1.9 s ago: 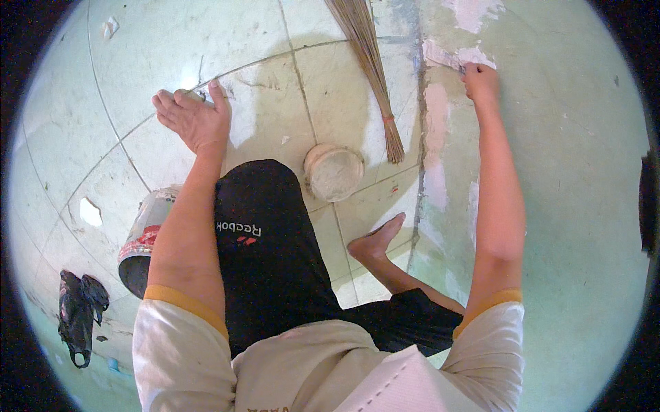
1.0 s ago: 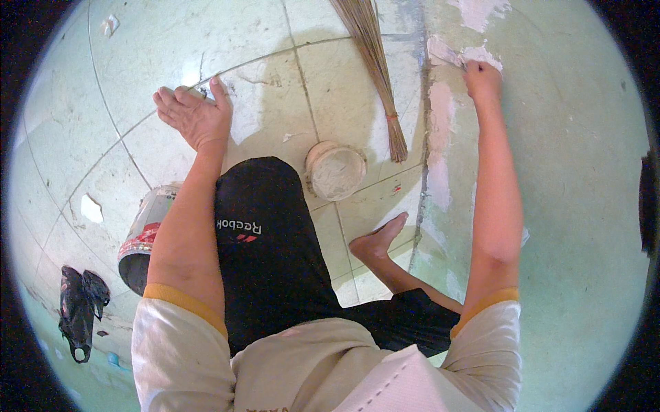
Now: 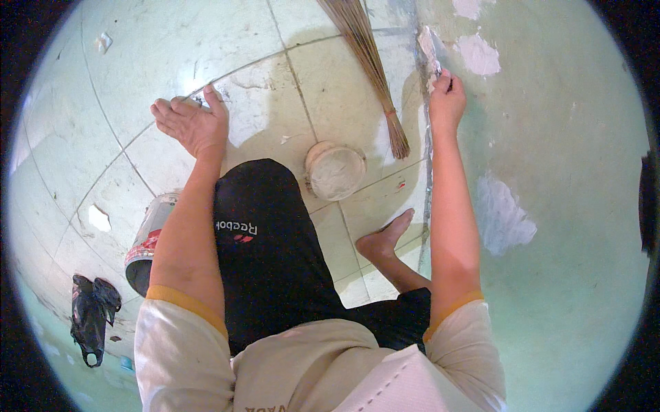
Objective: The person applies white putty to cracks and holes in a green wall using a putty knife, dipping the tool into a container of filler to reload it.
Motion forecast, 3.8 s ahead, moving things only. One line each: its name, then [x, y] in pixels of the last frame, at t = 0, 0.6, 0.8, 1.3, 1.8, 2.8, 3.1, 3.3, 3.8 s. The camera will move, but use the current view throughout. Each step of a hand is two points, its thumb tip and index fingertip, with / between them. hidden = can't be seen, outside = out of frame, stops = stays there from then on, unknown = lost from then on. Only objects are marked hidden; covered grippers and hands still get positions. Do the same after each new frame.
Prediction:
metal putty knife with dark handle: [435, 62] [428, 64] [421, 59] [431, 99] [426, 70] [430, 95] [420, 67] [428, 88] [437, 87]
right hand: [444, 73]/[441, 78] [433, 83]/[428, 83] [425, 75]/[419, 76] [430, 116]/[427, 112] [428, 90]/[422, 87] [431, 114]/[427, 110] [421, 86]/[419, 85] [431, 107]/[427, 105] [445, 103]/[445, 104]

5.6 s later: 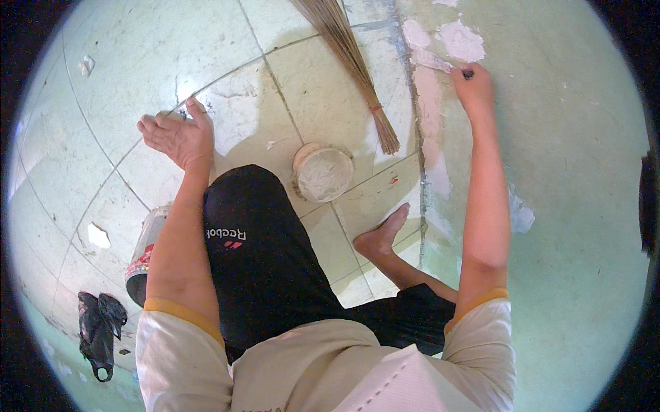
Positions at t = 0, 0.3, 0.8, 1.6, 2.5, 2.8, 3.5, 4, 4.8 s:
metal putty knife with dark handle: [442, 66] [435, 64] [434, 59] [425, 35] [446, 59] [434, 57] [453, 80] [461, 116] [413, 79]
left hand: [195, 101]/[158, 112] [193, 104]/[158, 114] [194, 103]/[157, 114] [195, 103]/[157, 115] [193, 104]/[155, 116] [195, 103]/[158, 114] [192, 102]/[155, 115] [192, 98]/[154, 112] [184, 37]/[169, 58]
right hand: [453, 69]/[461, 71] [449, 69]/[456, 71] [444, 66]/[453, 66] [436, 41]/[444, 43] [454, 68]/[460, 70] [446, 68]/[452, 69] [463, 94]/[469, 93] [472, 137]/[475, 129] [412, 94]/[419, 86]

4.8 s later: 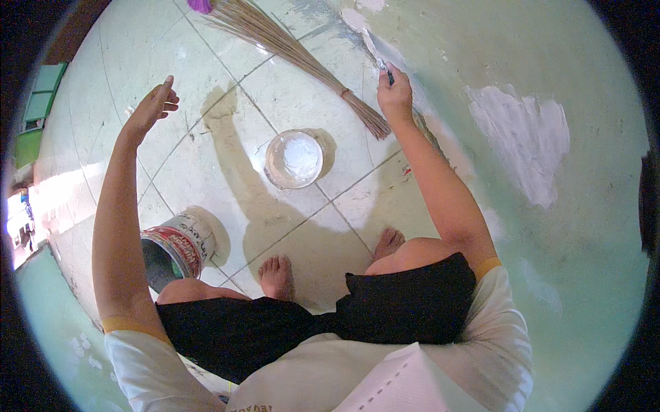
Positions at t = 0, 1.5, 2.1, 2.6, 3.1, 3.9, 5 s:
metal putty knife with dark handle: [379, 59] [431, 101] [441, 114] [427, 106] [437, 121] [439, 126] [464, 152]
left hand: [170, 77]/[174, 95] [185, 114]/[175, 123] [182, 112]/[172, 122] [180, 116]/[171, 121] [183, 109]/[174, 119] [180, 116]/[172, 122] [170, 123]/[175, 115]
right hand: [384, 72]/[391, 64] [435, 115]/[437, 109] [445, 132]/[446, 127] [432, 121]/[434, 116] [443, 137]/[446, 129] [445, 143]/[449, 136] [470, 165]/[473, 159]

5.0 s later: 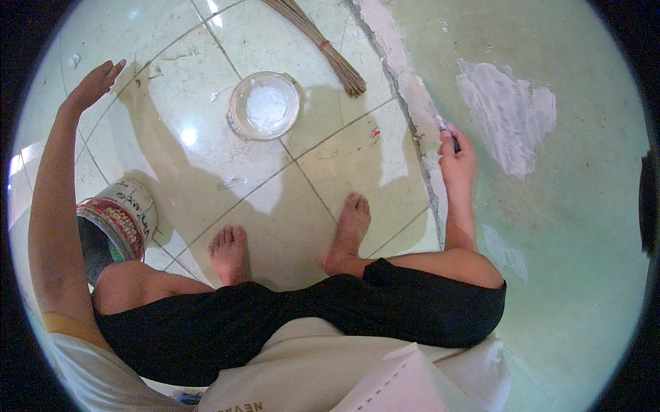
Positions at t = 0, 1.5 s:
metal putty knife with dark handle: [439, 121] [450, 111]
left hand: [114, 71]/[121, 63] [154, 51]/[138, 74]
right hand: [445, 134]/[446, 128] [473, 145]/[466, 130]

